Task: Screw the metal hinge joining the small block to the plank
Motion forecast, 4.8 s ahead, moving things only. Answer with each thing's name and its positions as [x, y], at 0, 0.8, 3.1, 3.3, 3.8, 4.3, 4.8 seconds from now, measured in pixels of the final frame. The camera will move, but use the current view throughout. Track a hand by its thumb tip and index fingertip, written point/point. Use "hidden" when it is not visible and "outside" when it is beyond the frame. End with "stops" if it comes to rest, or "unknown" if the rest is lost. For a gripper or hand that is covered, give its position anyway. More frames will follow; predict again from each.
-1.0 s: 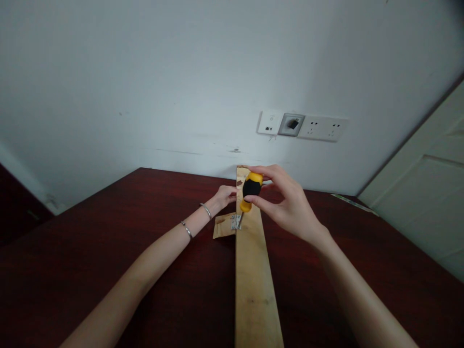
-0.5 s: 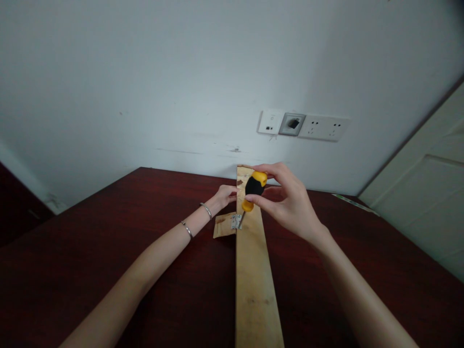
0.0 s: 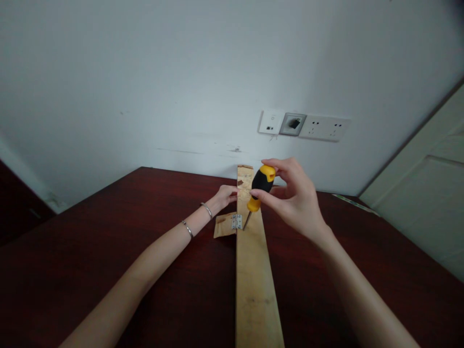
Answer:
yellow and black screwdriver: [257, 196] [277, 214] [271, 223] stops
right hand: [255, 191]/[260, 164] [269, 197]/[272, 193] [251, 201]/[258, 187] [255, 197]/[255, 194] [252, 202]/[249, 198] [255, 201]/[253, 199] [234, 280]/[265, 239]

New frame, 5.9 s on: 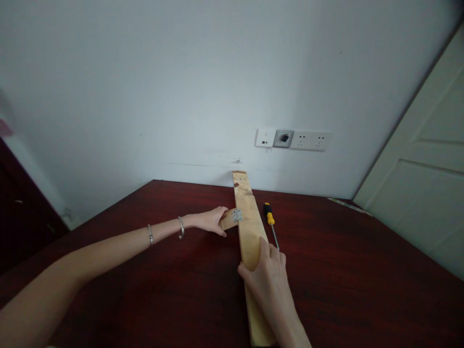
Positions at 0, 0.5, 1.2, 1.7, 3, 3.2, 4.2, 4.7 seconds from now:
long wooden plank with hinge: [254, 241] [256, 241] [249, 248] [251, 247] [268, 234] [281, 230] [368, 260] [358, 252]
small hinged wooden block: [229, 220] [233, 209] [245, 222] [247, 221] [238, 210] [249, 203] [328, 239] [321, 234]
left hand: [226, 238]/[230, 215] [233, 217]/[240, 188] [252, 227]/[260, 208] [258, 228]/[262, 215] unknown
right hand: [250, 261]/[258, 242] [252, 262]/[260, 241] [251, 269]/[253, 251] [252, 268]/[255, 251] [262, 257]/[273, 239] [280, 254]/[289, 236] [395, 299]/[394, 281] [383, 289]/[379, 271]

